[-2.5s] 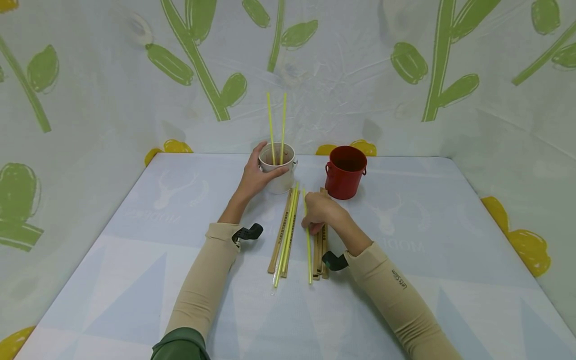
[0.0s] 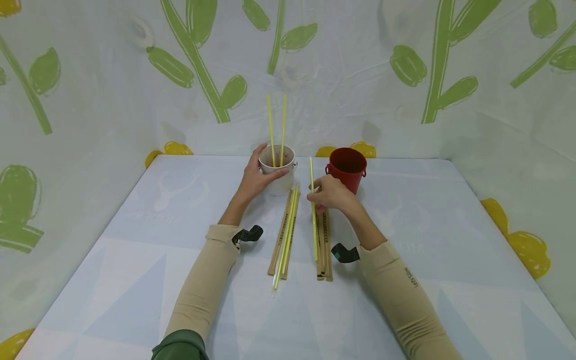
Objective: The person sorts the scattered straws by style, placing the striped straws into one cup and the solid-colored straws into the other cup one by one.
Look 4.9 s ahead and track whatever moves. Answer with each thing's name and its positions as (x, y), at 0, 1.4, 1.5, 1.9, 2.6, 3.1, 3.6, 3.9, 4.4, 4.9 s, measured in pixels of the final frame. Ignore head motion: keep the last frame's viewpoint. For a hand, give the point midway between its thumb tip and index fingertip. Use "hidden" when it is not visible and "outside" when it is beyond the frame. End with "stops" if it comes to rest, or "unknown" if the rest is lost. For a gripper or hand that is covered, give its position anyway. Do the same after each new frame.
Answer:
yellow plastic straw: (313, 210) (312, 194) (311, 193) (310, 185) (309, 161) (308, 136) (306, 108) (306, 103) (302, 114) (297, 126)
right hand: (307, 194) (308, 182) (307, 180) (307, 174) (308, 153) (305, 129) (302, 106) (300, 104) (296, 115) (292, 125)

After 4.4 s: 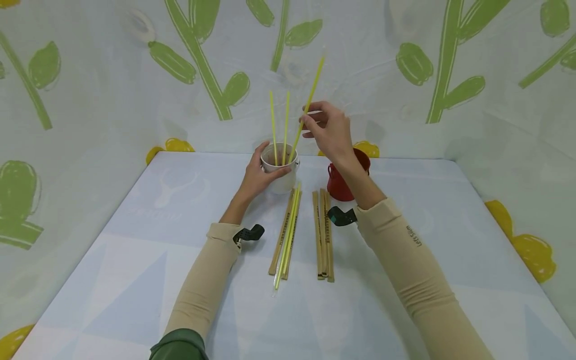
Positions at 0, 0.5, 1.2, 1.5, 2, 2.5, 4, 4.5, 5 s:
yellow plastic straw: (306, 112) (300, 125) (296, 133) (295, 136) (295, 138) (295, 138) (278, 135) hidden hidden
right hand: (301, 113) (296, 124) (292, 133) (291, 139) (290, 142) (291, 143) (295, 191) (292, 204) (291, 221)

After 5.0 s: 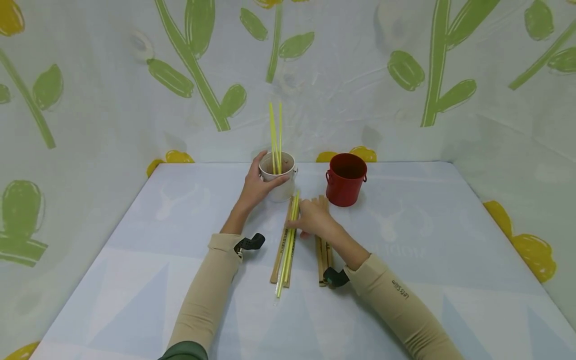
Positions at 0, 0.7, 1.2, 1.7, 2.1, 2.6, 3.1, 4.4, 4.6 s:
yellow plastic straw: (291, 239) (296, 238) (301, 238) (303, 235) (303, 234) (303, 232) (304, 226) (306, 204) (305, 196)
right hand: (290, 228) (294, 228) (294, 224) (296, 216) (296, 214) (296, 211) (298, 206) (300, 189) (300, 183)

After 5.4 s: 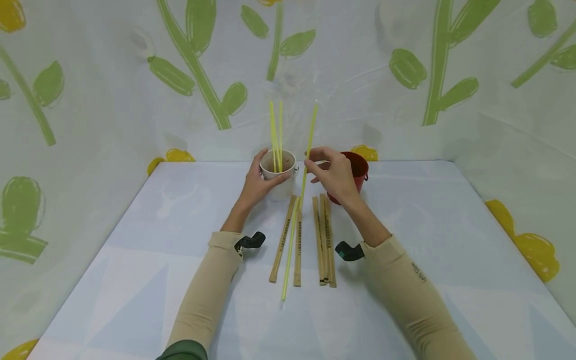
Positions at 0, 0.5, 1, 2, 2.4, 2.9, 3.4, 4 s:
yellow plastic straw: (308, 159) (302, 139) (297, 114) (292, 114) (292, 114) (293, 116) (297, 118) (299, 120)
right hand: (304, 159) (299, 139) (292, 117) (286, 118) (285, 119) (287, 119) (292, 121) (293, 121)

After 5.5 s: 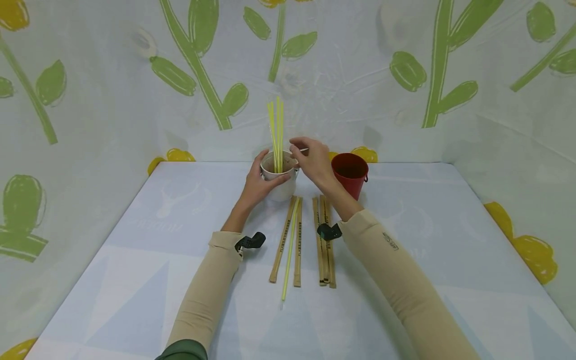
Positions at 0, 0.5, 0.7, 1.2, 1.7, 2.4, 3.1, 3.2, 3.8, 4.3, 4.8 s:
right hand: (288, 144) (291, 162) (296, 176) (298, 192) (294, 219) (288, 230) (291, 237) (291, 237) (291, 224) (290, 230) (290, 231)

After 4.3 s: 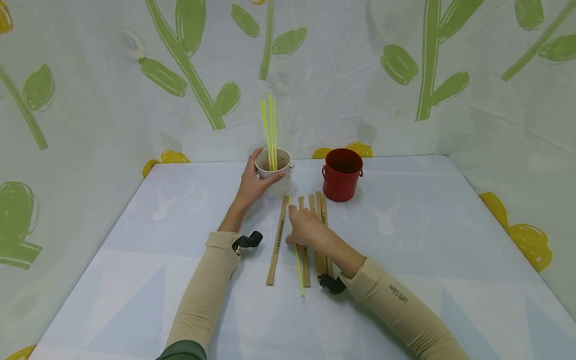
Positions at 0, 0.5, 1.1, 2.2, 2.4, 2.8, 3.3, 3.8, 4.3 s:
yellow plastic straw: (296, 245) (296, 245) (301, 229) (302, 199) (302, 194) (299, 182) (298, 173) (300, 153) (305, 122)
right hand: (285, 228) (286, 229) (292, 216) (296, 187) (297, 184) (297, 180) (296, 174) (298, 156) (299, 128)

